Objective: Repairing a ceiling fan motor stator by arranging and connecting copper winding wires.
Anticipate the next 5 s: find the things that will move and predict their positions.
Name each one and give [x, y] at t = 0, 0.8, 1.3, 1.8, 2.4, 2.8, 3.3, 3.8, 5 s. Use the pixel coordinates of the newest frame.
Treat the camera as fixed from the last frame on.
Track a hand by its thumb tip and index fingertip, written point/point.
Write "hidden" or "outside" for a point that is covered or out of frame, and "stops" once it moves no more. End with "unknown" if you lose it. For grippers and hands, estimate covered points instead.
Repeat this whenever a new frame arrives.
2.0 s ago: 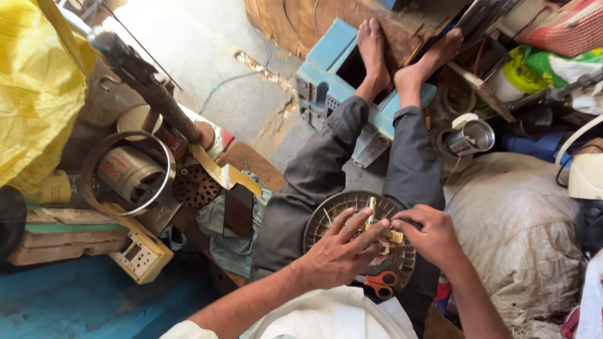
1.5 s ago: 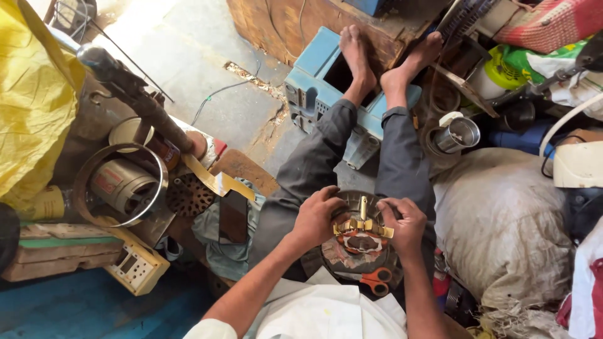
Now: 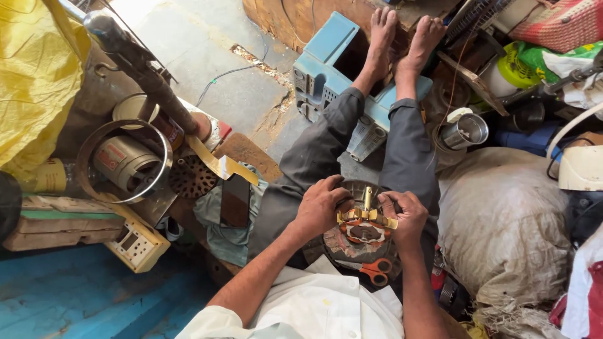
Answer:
fan motor stator with steel shaft: [367, 219] [366, 220] [357, 216] [377, 207] [376, 206] [366, 213] [367, 214] [382, 208] [374, 208]
thin copper winding wire: [434, 155] [441, 160] [447, 164] hidden hidden hidden hidden hidden hidden
left hand: [352, 203]/[348, 196] [341, 191]/[345, 180] [368, 204]/[374, 199] [370, 227]/[374, 220] [380, 225]/[389, 217] [377, 198]/[382, 193] [391, 189]/[390, 180] [394, 209]/[402, 193] [367, 235]/[371, 229]
right hand: [381, 194]/[386, 192] [385, 191]/[388, 191] [372, 221]/[380, 224] [393, 195]/[393, 194] [405, 206]/[408, 204] [382, 243]/[386, 250] [408, 165]/[411, 171] [397, 184]/[400, 182] [414, 225]/[426, 233]

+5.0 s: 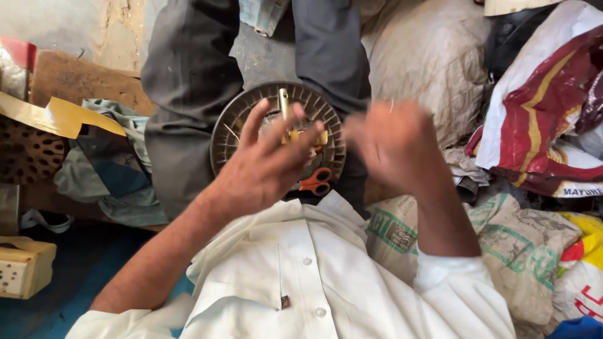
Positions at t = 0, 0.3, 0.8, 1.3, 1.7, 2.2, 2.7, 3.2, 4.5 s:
fan motor stator with steel shaft: [294, 138] [288, 144] [297, 146] [302, 145] [301, 158] [323, 160] [302, 169] [302, 152] [294, 150]
thin copper winding wire: hidden hidden hidden hidden hidden hidden outside [385, 33] hidden
left hand: [298, 175]/[299, 168] [301, 104]/[296, 95] [303, 141]/[305, 134] [308, 176]/[315, 165] [329, 132]/[320, 119] [326, 189]/[335, 169] [308, 194]/[313, 186] [291, 136]/[306, 128] [296, 123]/[306, 111]
right hand: [348, 133]/[363, 138] [314, 62]/[330, 63] [307, 95]/[313, 91] [345, 156]/[350, 148] [320, 90]/[327, 85] [356, 158]/[354, 146] [323, 123]/[318, 118] [332, 199]/[336, 198] [321, 183]/[329, 186]

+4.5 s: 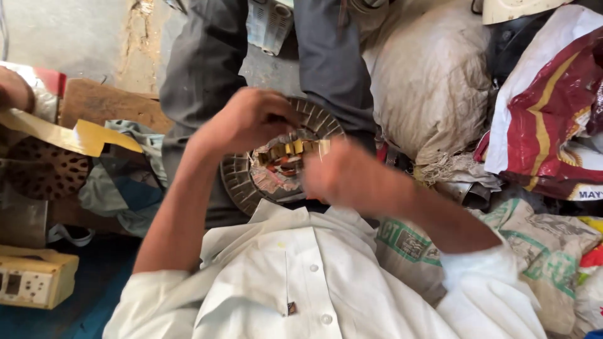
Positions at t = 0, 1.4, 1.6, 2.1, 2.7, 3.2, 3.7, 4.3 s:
left hand: [291, 126]/[300, 114] [296, 129]/[300, 121] [303, 178]/[312, 169] [309, 108]/[302, 98] [313, 120]/[303, 112] [300, 175]/[308, 155] [299, 145]/[303, 137] [285, 138]/[298, 128]
right hand: [317, 182]/[324, 184] [323, 187]/[324, 188] [339, 156]/[349, 154] [314, 86]/[322, 91] [322, 84]/[326, 80] [327, 127]/[330, 120] [326, 185]/[328, 180] [316, 187]/[323, 187]

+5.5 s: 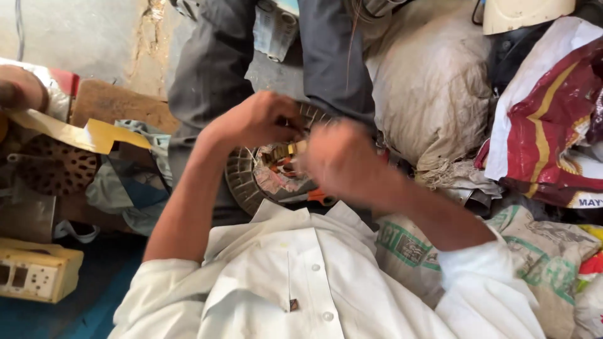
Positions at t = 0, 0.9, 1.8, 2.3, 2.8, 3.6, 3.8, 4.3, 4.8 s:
fan motor stator with steel shaft: [287, 153] [300, 148] [297, 150] [299, 153] [286, 157] [293, 155] [298, 148] stops
left hand: [295, 131]/[298, 121] [306, 177]/[310, 170] [298, 175]/[304, 164] [298, 156]/[310, 141] [301, 126]/[300, 114] [293, 132]/[299, 122] [303, 167]/[315, 156] [291, 141]/[296, 131] [299, 181]/[301, 171]
right hand: [302, 166]/[319, 167] [345, 133]/[350, 133] [317, 132]/[316, 127] [330, 191]/[335, 191] [305, 138]/[320, 145] [316, 175]/[325, 178] [333, 134]/[337, 130] [318, 192]/[328, 188] [319, 125]/[319, 118]

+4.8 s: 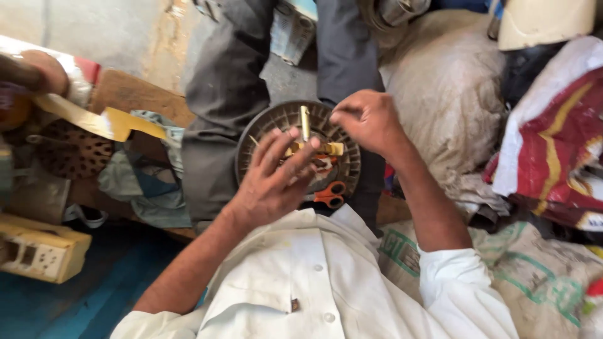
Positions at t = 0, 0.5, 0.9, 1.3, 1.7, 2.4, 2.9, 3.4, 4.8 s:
orange-handled scissors: [322, 196] [326, 201] [269, 181] [320, 201] [319, 198] [328, 190] [320, 206] [312, 206] [312, 206]
left hand: [309, 181]/[311, 171] [312, 213]/[311, 207] [297, 201]/[294, 183] [323, 186]/[321, 184] [323, 181]/[321, 178] [321, 185]/[326, 171] [305, 211]/[299, 211] [313, 168]/[313, 159] [328, 129]/[320, 120]
right hand: [332, 126]/[332, 119] [353, 122]/[333, 112] [317, 160]/[310, 138] [324, 156]/[321, 133] [325, 158]/[320, 134] [325, 159]/[321, 138] [344, 148]/[328, 142] [334, 147]/[331, 141] [327, 106]/[330, 99]

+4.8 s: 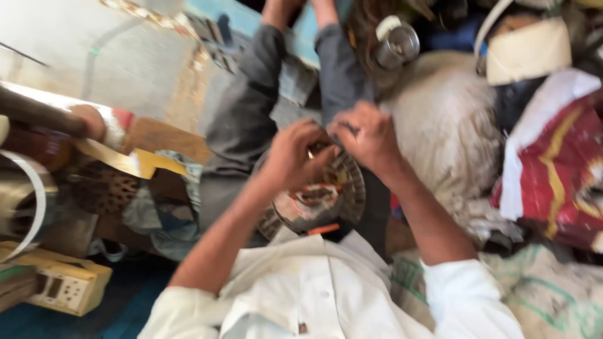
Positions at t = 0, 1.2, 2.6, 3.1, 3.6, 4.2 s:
fan motor stator with steel shaft: [314, 185] [323, 171] [322, 166] [323, 179] [319, 183] [320, 172]
thin copper winding wire: hidden hidden hidden hidden [394, 81] [364, 72]
left hand: [333, 153]/[325, 146] [323, 188]/[338, 171] [326, 158]/[328, 153] [327, 209]/[338, 190] [336, 144]/[324, 134] [321, 198]/[327, 187]
right hand: [332, 133]/[335, 127] [338, 151]/[342, 147] [333, 129]/[334, 132] [357, 184]/[360, 187] [337, 134]/[340, 137] [334, 156]/[333, 153]

